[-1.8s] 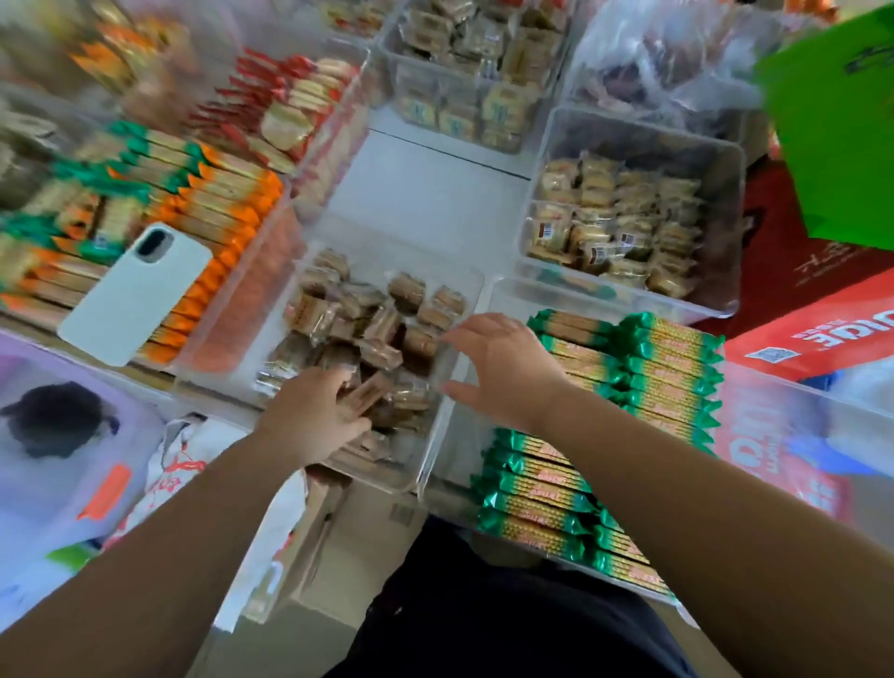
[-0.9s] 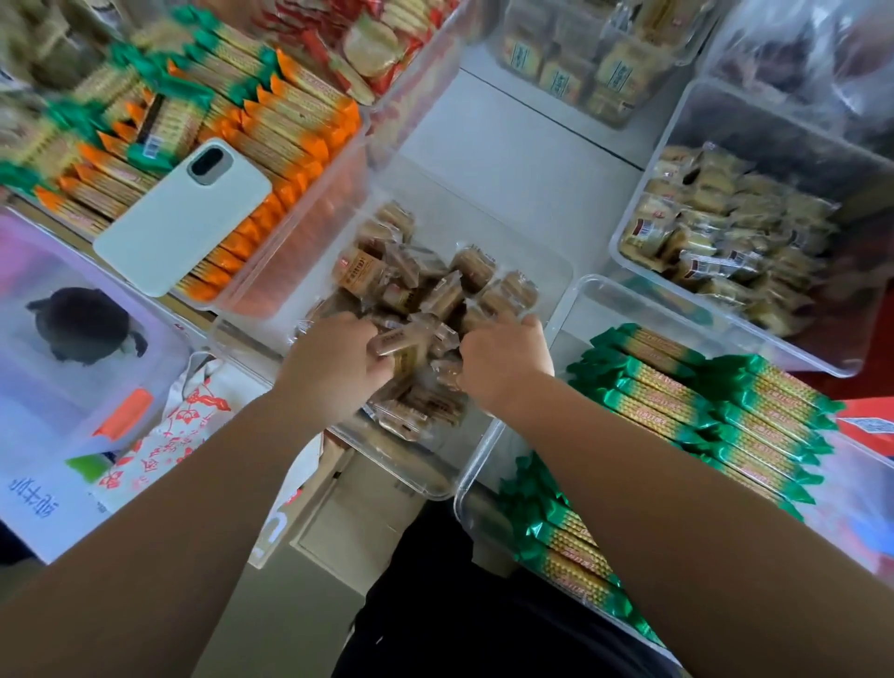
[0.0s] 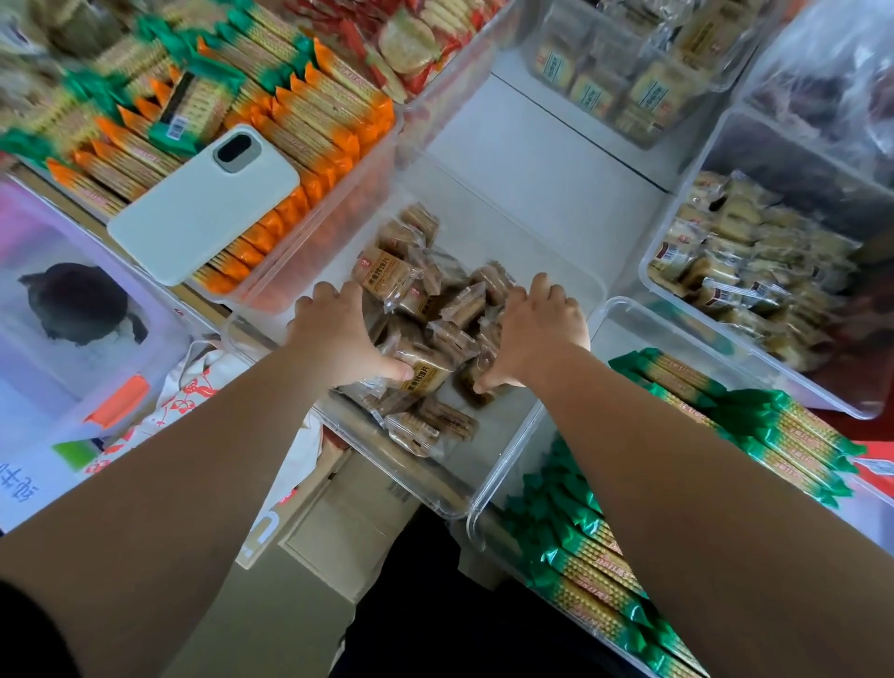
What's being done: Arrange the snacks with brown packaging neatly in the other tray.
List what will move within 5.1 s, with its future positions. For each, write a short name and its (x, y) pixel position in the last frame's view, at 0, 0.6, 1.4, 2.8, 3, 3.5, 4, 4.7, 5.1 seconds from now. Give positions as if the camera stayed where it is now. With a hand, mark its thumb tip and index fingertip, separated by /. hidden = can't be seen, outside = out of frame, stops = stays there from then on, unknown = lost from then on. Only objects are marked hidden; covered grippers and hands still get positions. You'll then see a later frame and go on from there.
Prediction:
bunch of brown wrapped snacks: (489, 340) (473, 334) (534, 341) (865, 614) (833, 588) (847, 566) (847, 565) (855, 559) (866, 558)
bunch of brown wrapped snacks: (413, 363) (406, 358) (411, 332) (883, 561) (881, 559) (871, 540) (877, 538) outside (889, 567)
brown wrapped snack: hidden hidden hidden (727, 608) (704, 590) stops
left hand: (411, 380)/(354, 290) (405, 381)/(392, 308) (420, 358)/(396, 328) (870, 601)/(881, 571) (870, 599)/(875, 569) (860, 586)/(862, 551) outside/(841, 534) outside/(858, 549) outside/(855, 569)
right hand: (478, 392)/(521, 303) (469, 388)/(488, 296) (511, 386)/(547, 292) (772, 626)/(828, 519) (751, 611)/(795, 517) (759, 553)/(792, 501) (738, 568)/(822, 518) (738, 547)/(786, 504) (740, 533)/(788, 501)

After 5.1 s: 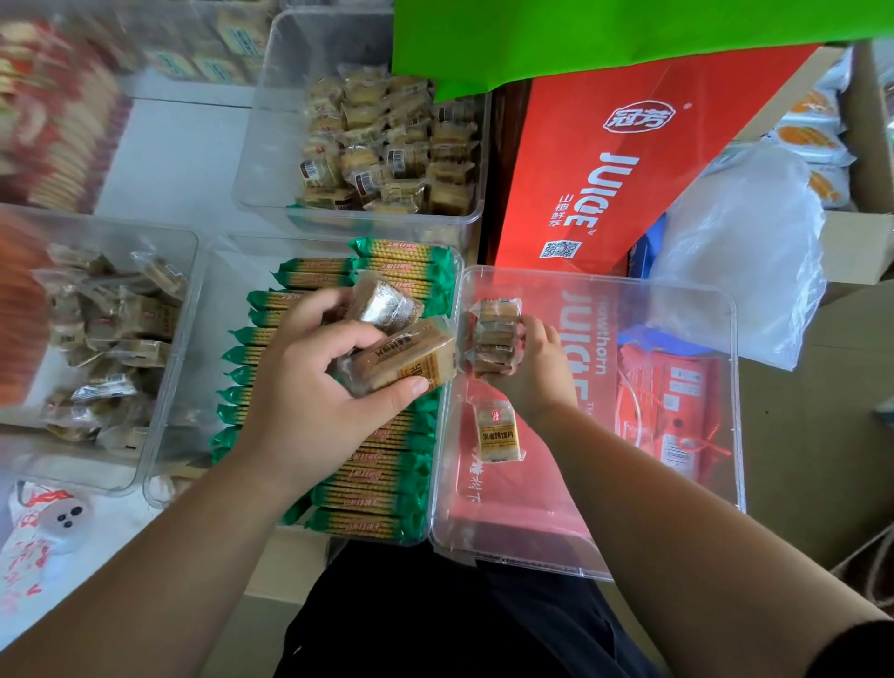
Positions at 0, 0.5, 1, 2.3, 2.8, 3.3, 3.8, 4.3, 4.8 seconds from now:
bunch of brown wrapped snacks: (395, 338) (403, 350) (399, 365) (523, 386) (414, 381) (394, 394) (487, 426) (441, 425) (437, 471)
brown wrapped snack: (497, 432) (493, 431) (491, 381) hidden (496, 387) stops
brown wrapped snack: hidden hidden hidden (504, 381) (520, 439) (491, 408) stops
brown wrapped snack: hidden hidden hidden hidden hidden hidden (498, 398) (556, 440) (507, 429)
left hand: (427, 381)/(393, 355) (428, 398)/(404, 365) (426, 410)/(399, 375) (546, 444)/(500, 386) (416, 380)/(426, 352) (407, 398)/(394, 357) (510, 454)/(492, 389) (447, 439)/(433, 383) (436, 478)/(434, 428)
right hand: (479, 371)/(517, 321) (478, 451)/(504, 393) (503, 406)/(505, 386) (534, 398)/(521, 369) (533, 457)/(534, 430) (481, 424)/(526, 426) (525, 384)/(511, 373) (558, 459)/(563, 423) (495, 442)/(533, 419)

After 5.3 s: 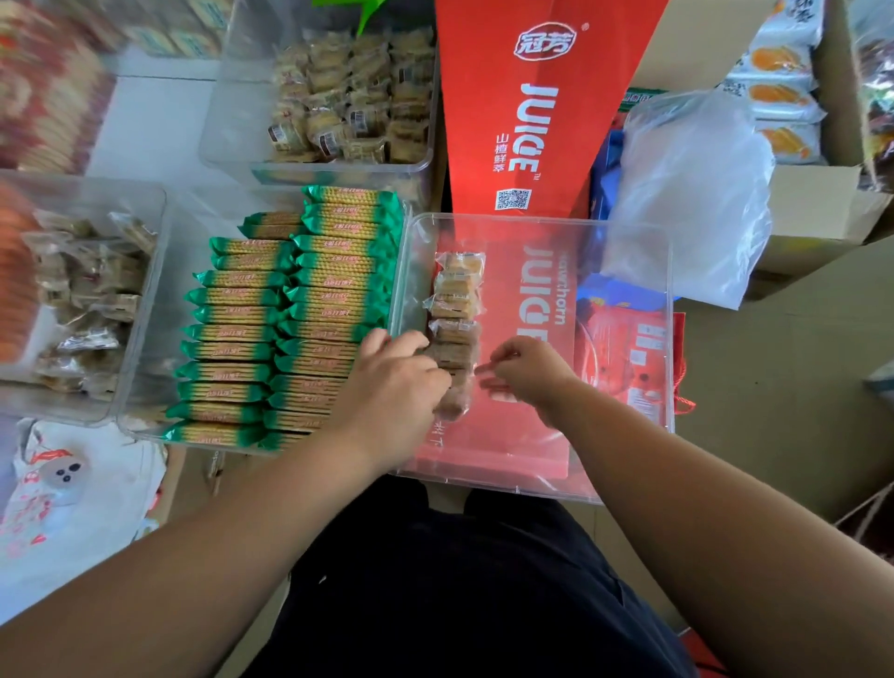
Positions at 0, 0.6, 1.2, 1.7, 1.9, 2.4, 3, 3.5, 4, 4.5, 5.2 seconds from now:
bunch of brown wrapped snacks: (450, 393) (460, 402) (437, 389) (424, 412) stops
bunch of brown wrapped snacks: hidden hidden hidden hidden hidden hidden hidden hidden (105, 333) (85, 324) outside
left hand: (430, 414)/(433, 403) (436, 392)/(429, 388) (327, 376)/(299, 333) (355, 374)/(329, 332) (360, 371)/(334, 331) (360, 358)/(335, 322) (365, 358)/(339, 318) (147, 322)/(136, 294) (131, 345)/(100, 306) (82, 345)/(95, 306) outside
right hand: (493, 376)/(492, 368) (454, 403)/(470, 388) (445, 409)/(472, 375) (434, 425)/(480, 333) (420, 371)/(458, 336) (441, 357)/(460, 333) (435, 362)/(478, 330) (296, 254)/(337, 220) (110, 301)/(134, 252) (82, 314)/(87, 224) (125, 320)/(126, 256)

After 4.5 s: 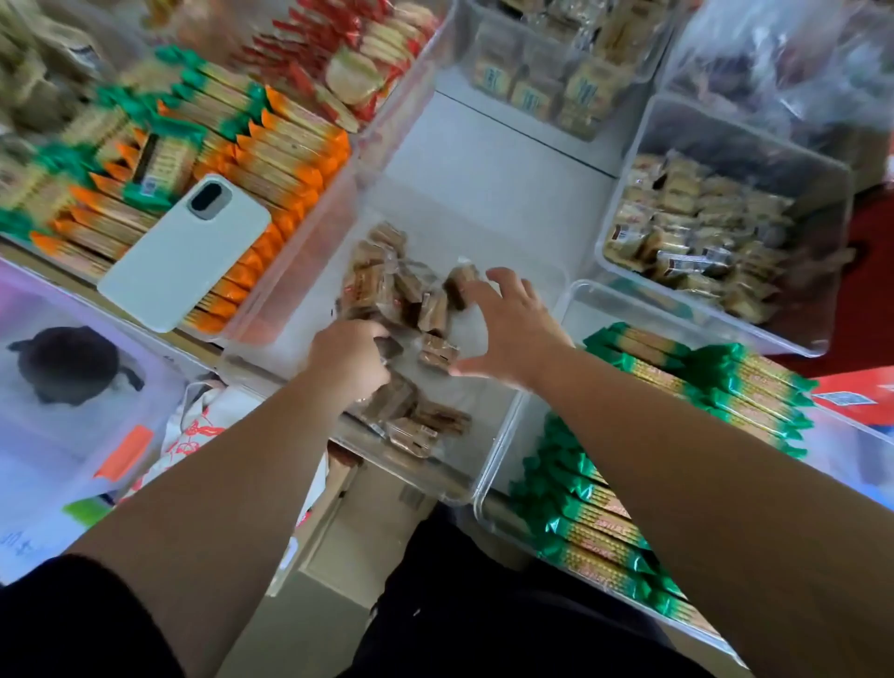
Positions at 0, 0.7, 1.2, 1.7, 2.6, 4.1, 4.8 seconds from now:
bunch of brown wrapped snacks: (380, 350) (312, 332) (425, 323) (858, 524) (857, 587) (840, 595) outside
bunch of brown wrapped snacks: (444, 319) (436, 310) (583, 305) outside (863, 566) (784, 554) (818, 573)
left hand: (379, 374)/(388, 331) (325, 350)/(316, 292) (428, 350)/(420, 288) (817, 529)/(855, 459) (818, 596)/(836, 520) (801, 605)/(793, 532) outside/(828, 646)
right hand: (447, 370)/(470, 275) (424, 362)/(436, 294) (562, 352)/(606, 254) outside (849, 614)/(833, 537) (807, 586)/(831, 572) (750, 612)/(755, 580)

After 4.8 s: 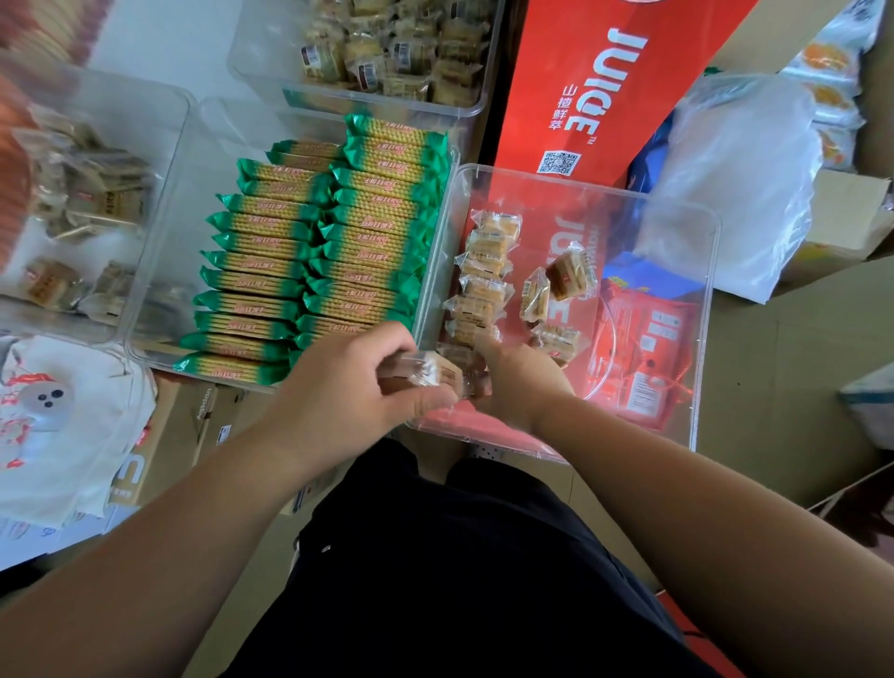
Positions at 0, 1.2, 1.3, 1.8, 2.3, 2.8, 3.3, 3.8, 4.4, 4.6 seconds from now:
bunch of brown wrapped snacks: (420, 375) (468, 389) (462, 399) (449, 388) stops
left hand: (456, 388)/(412, 368) (465, 391)/(450, 361) (451, 381)/(448, 338) (402, 349)/(392, 289) (401, 352)/(393, 291) (411, 347)/(389, 296) (411, 348)/(388, 301) (412, 314)/(390, 272) (418, 301)/(396, 256) (429, 287)/(407, 244)
right hand: (484, 394)/(481, 363) (466, 410)/(482, 379) (464, 412)/(478, 383) (453, 408)/(473, 385) (450, 405)/(479, 379) (440, 401)/(504, 323) (446, 394)/(495, 314) (487, 291)/(508, 300) (556, 259)/(571, 247) (562, 283)/(574, 284)

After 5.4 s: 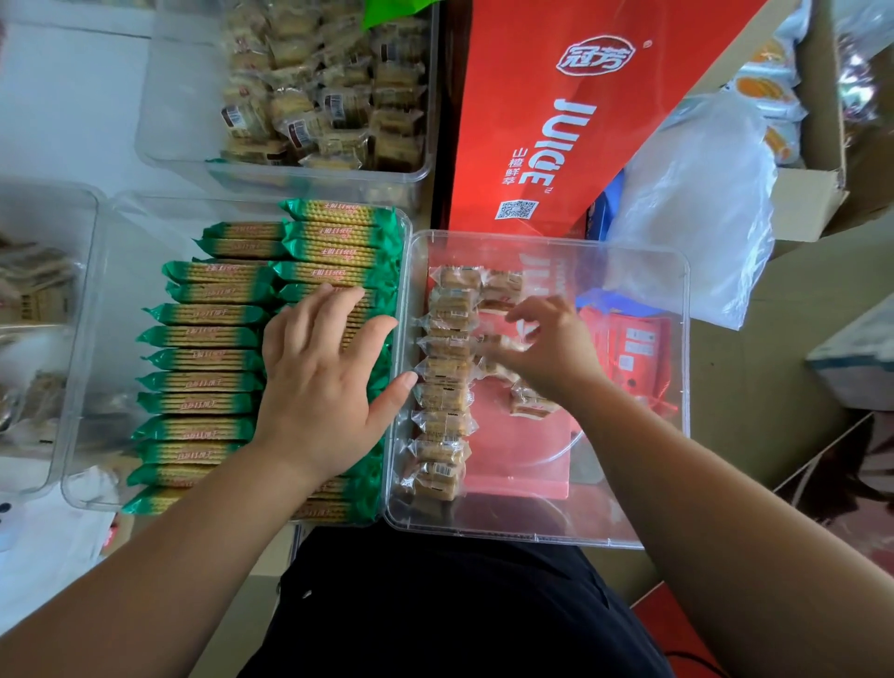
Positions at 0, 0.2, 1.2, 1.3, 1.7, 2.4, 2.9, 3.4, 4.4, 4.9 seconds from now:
bunch of brown wrapped snacks: (531, 401) (531, 401) (526, 386) (523, 379) (508, 324) (506, 332) (505, 334) (505, 337) hidden hidden
brown wrapped snack: (496, 358) (496, 353) (495, 344) (495, 344) (500, 304) (504, 309) (504, 310) (509, 310) hidden hidden
bunch of brown wrapped snacks: hidden hidden hidden hidden hidden hidden hidden hidden (64, 410) (95, 396)
left hand: (403, 365)/(373, 326) (405, 367)/(377, 326) (405, 368)/(372, 300) (405, 368)/(372, 300) (437, 344)/(420, 294) (458, 353)/(495, 274) (473, 355)/(489, 286) (474, 343)/(476, 271) (44, 451)/(40, 358) (77, 387)/(88, 354)
right hand: (478, 348)/(505, 324) (487, 378)/(485, 330) (515, 396)/(530, 382) (518, 390)/(527, 375) (498, 342)/(533, 292) (498, 345)/(513, 334) (491, 331)/(506, 319) (500, 331)/(550, 297) (20, 385)/(55, 299) (61, 378)/(73, 304)

